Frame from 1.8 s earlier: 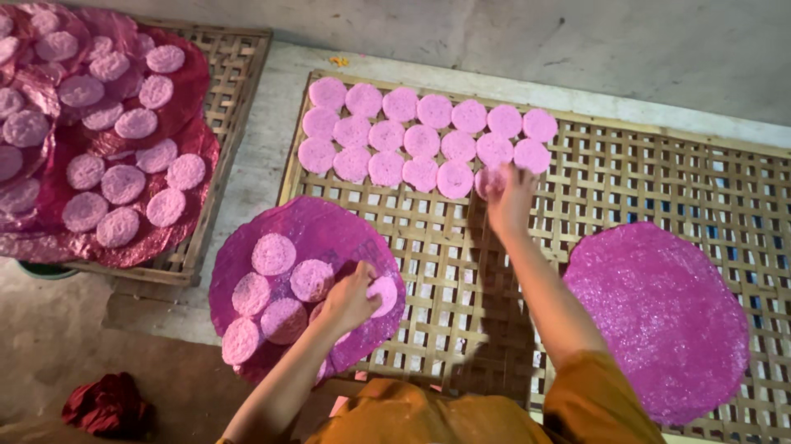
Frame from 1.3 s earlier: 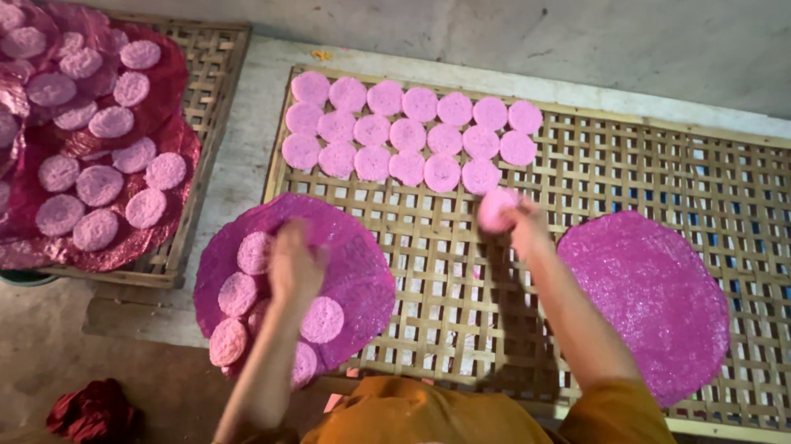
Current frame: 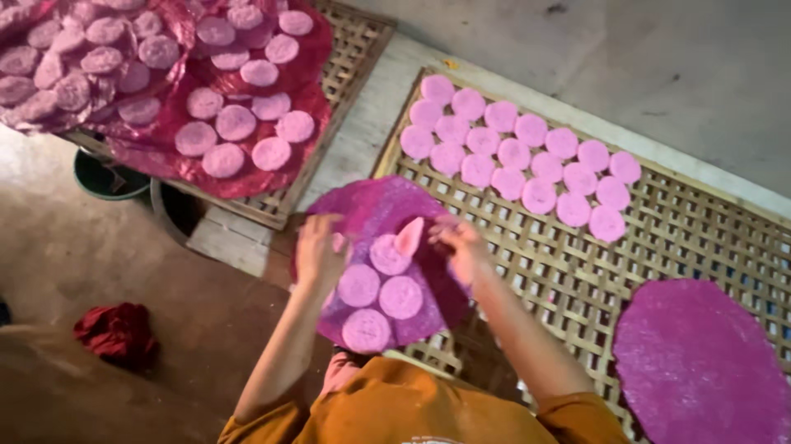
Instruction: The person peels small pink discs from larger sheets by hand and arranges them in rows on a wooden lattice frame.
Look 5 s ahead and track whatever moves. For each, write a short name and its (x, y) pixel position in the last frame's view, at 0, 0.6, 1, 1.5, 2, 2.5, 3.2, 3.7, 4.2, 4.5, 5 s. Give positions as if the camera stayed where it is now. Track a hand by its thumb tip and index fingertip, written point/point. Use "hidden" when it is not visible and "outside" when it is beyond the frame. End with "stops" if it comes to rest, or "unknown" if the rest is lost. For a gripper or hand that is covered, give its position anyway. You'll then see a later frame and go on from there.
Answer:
magenta round plastic sheet: (383, 263) (373, 257) (314, 189) (288, 152) (264, 160) stops
pink disc: (409, 237) (426, 235) (440, 172) (414, 162) (404, 168) stops
pink disc: (389, 254) (387, 254) (337, 186) (315, 157) (299, 149) (371, 202) (393, 194) (385, 196) stops
pink disc: (400, 297) (391, 294) (325, 219) (305, 187) (278, 182) (278, 182) (282, 198) (359, 239) (368, 230) stops
pink disc: (367, 331) (357, 328) (279, 240) (259, 202) (220, 192) (220, 192) (220, 192) (223, 204) (233, 217) (310, 275) (345, 265)
pink disc: (358, 286) (353, 284) (306, 211) (284, 185) (269, 183) (255, 181) stops
pink disc: hidden (337, 255) (301, 180) (267, 154) (248, 147) stops
pink disc: hidden (299, 283) (247, 197) (220, 162) (179, 153) stops
left hand: (357, 244)/(347, 222) (310, 243)/(309, 231) (254, 154)/(250, 138) (213, 114)/(204, 102) (285, 145)/(271, 132) (346, 211)/(342, 195) (276, 193)/(276, 180) (244, 204)/(234, 185) (232, 227)/(224, 217) (286, 275)/(290, 253) (223, 170)/(213, 146)
right hand: (441, 231)/(437, 220) (425, 233)/(439, 223) (446, 169)/(454, 156) (424, 161)/(433, 152) (398, 200)/(406, 189) (380, 202)/(377, 195) (387, 197)/(399, 179) (362, 236)/(365, 225) (365, 230)/(376, 214) (327, 267)/(320, 266) (339, 262)/(348, 240)

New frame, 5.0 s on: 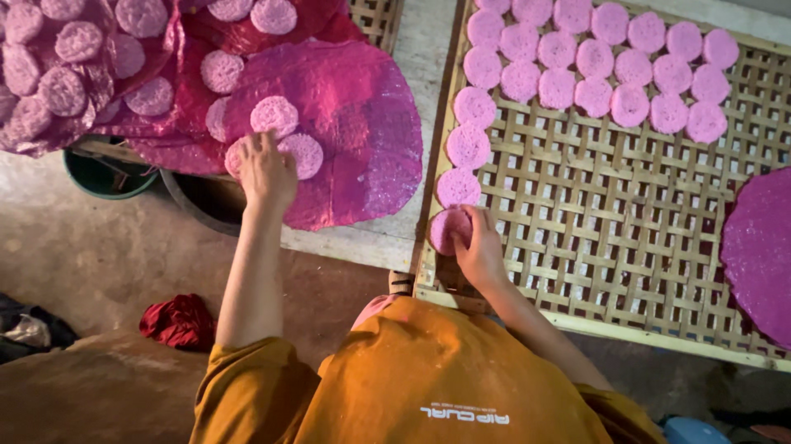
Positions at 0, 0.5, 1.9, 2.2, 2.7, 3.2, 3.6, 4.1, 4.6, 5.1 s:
magenta round plastic sheet: (324, 136) (324, 136) (324, 136) (324, 136) (324, 136) (324, 136) (324, 136) (324, 136) (324, 136) (465, 126)
pink disc: (302, 157) (298, 157) (439, 269) (445, 273) (455, 278) stops
pink disc: (274, 117) (274, 117) (274, 117) (300, 114) (503, 145) (518, 119) stops
pink disc: (241, 158) (241, 158) (241, 158) (241, 158) (241, 158) (272, 167) (319, 193) (522, 169) (506, 159) (506, 159)
left hand: (290, 154)/(272, 129) (284, 157)/(272, 147) (264, 130)/(242, 113) (298, 119)/(281, 112) (338, 154)/(325, 123) (272, 165)/(262, 147) (327, 189)/(317, 189) (308, 185)/(279, 167) (286, 200)/(240, 192) (262, 189)/(220, 190)
right hand: (456, 233)/(464, 209) (468, 239)/(475, 224) (444, 252)/(456, 232) (423, 219)/(426, 202) (502, 145)/(501, 135) (524, 115)/(539, 102) (405, 197)/(393, 197) (518, 168)/(521, 164) (439, 132)/(452, 110) (548, 97)/(556, 85)

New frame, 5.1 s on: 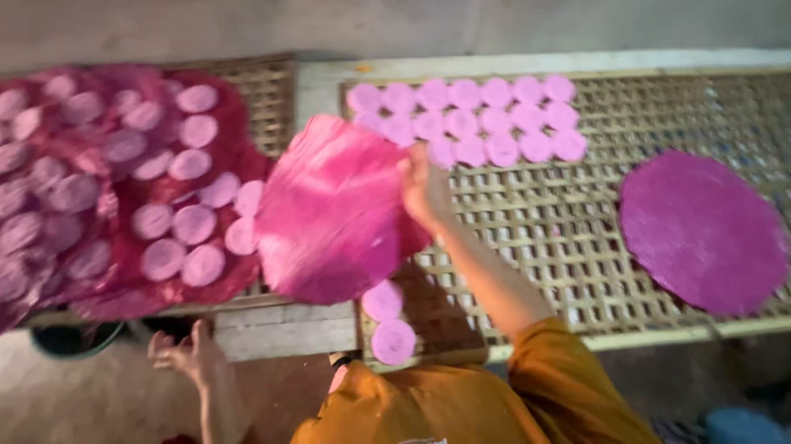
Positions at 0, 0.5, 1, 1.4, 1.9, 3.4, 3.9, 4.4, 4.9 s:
magenta round plastic sheet: (340, 210) (695, 213) (636, 222) stops
red round plastic sheet: (198, 231) (198, 231) (198, 231) (198, 231) (198, 231) (204, 280) (180, 271) stops
pink disc: (243, 236) (243, 236) (244, 234) (235, 234) (403, 258) (401, 250) stops
pink disc: (251, 199) (251, 199) (251, 199) (251, 199) (251, 199) (263, 246) (277, 243) (418, 287) (408, 285)
pink disc: (219, 190) (219, 190) (219, 190) (219, 190) (219, 190) (181, 257) (187, 242) stops
pink disc: (203, 264) (203, 264) (203, 264) (203, 264) (203, 264) (211, 325) (197, 319) stops
pink disc: hidden hidden hidden hidden hidden (74, 267) (116, 249) stops
pink disc: (194, 224) (194, 224) (194, 224) (194, 224) (194, 224) (192, 281) (182, 281) (167, 280) (167, 280)
pink disc: (153, 221) (153, 221) (153, 221) (153, 221) (153, 221) (157, 277) (172, 277) stops
pink disc: (163, 260) (163, 260) (163, 260) (163, 260) (163, 260) (178, 313) (190, 316) stops
left hand: (198, 316)/(157, 331) (211, 294)/(172, 295) (242, 249)/(223, 232) (245, 234)/(231, 227) (265, 257)/(244, 228) (274, 280)/(272, 267) (266, 245)/(259, 237) (308, 276)/(273, 242) (295, 280)/(276, 248)
right hand: (406, 164)/(411, 152) outside unknown

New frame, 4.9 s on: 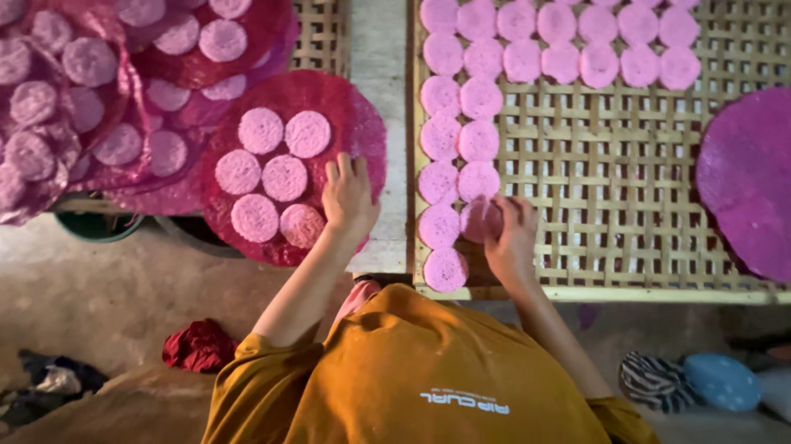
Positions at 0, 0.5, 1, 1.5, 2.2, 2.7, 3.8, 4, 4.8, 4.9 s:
pink disc: (308, 133) (326, 134) (411, 175) (473, 266) (487, 263) (496, 261) stops
pink disc: (302, 226) (302, 226) (302, 226) (302, 226) (354, 250) (536, 148) (528, 106) stops
pink disc: (261, 130) (261, 130) (261, 130) (261, 130) (261, 130) (261, 130) (345, 116) (487, 123) (534, 139) (522, 141)
pink disc: (284, 178) (284, 178) (284, 178) (284, 178) (284, 178) (284, 178) (284, 178) (284, 178) (284, 178) (327, 180)
left hand: (371, 197)/(357, 160) (329, 143)/(309, 118) (415, 193)/(407, 167) (357, 222)/(348, 190) (354, 249)/(347, 239) (522, 140)/(518, 125) (354, 133)/(342, 126) (479, 144)/(465, 126) (311, 185)/(298, 164) (312, 181)/(305, 162)
right hand: (492, 227)/(498, 199) (479, 212)/(482, 195) (458, 194)/(443, 185) (481, 268)/(483, 247) (465, 252)/(456, 238) (543, 148)/(538, 131) (450, 134)/(444, 121) (488, 130)/(477, 121) (489, 141)/(499, 122) (457, 152)/(460, 138)

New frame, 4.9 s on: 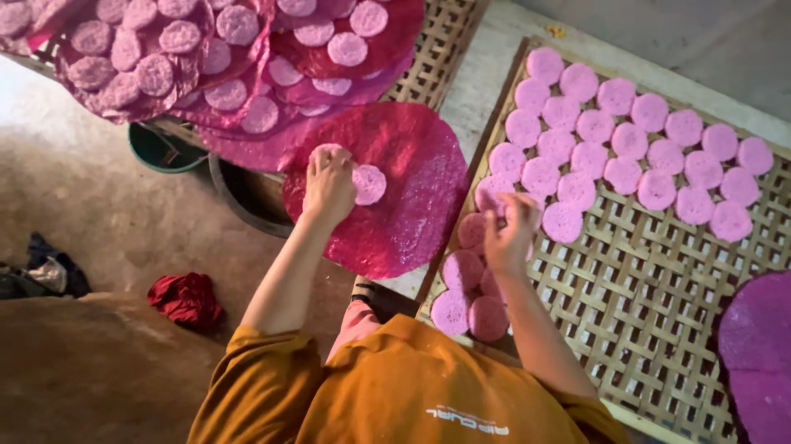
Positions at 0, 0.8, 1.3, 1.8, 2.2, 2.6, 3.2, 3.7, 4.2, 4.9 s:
pink disc: (367, 185) (539, 267) (542, 252) stops
pink disc: (328, 159) (328, 159) (328, 159) (304, 154) (430, 210) (537, 301) (521, 290) (534, 296) stops
pink disc: (311, 212) (311, 212) (311, 212) (311, 212) (311, 212) (311, 212) (293, 195) (279, 192) (513, 316) (520, 329)
left hand: (351, 184)/(351, 165) (528, 253)/(535, 246) (390, 182)/(394, 165) (304, 154)/(297, 146) (420, 194)/(431, 184) (529, 300)/(538, 284) (340, 215)/(328, 196) (275, 189)/(271, 174) (493, 309)/(504, 292) (439, 283)/(446, 265)
right hand: (490, 209)/(498, 197) (548, 269)/(557, 256) (521, 240)/(537, 224) (373, 222)/(371, 203) (445, 226)/(445, 215) (544, 304)/(561, 295) (523, 284)/(542, 270) (451, 274)/(455, 259) (509, 322)/(517, 309) (534, 325)/(548, 306)

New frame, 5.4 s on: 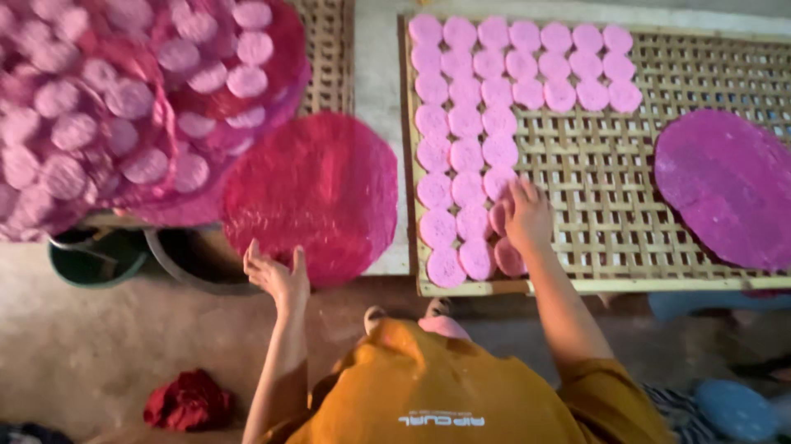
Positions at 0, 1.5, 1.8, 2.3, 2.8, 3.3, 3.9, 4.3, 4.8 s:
pink plastic sheet with discs: hidden hidden hidden outside outside outside (110, 186) (130, 185) (86, 179)
left hand: (299, 248)/(252, 239) (385, 224)/(365, 204) (289, 198)/(259, 187) (138, 223)/(115, 218) (24, 236)/(4, 234) outside (9, 186)/outside (1, 181)/outside outside
right hand: (509, 202)/(514, 182) (760, 186)/(784, 170) (591, 133)/(601, 114) (273, 175)/(264, 174) (157, 144)/(151, 142) (2, 128)/(6, 132) (167, 135)/(170, 120) (175, 125)/(183, 120) (119, 115)/(127, 103)

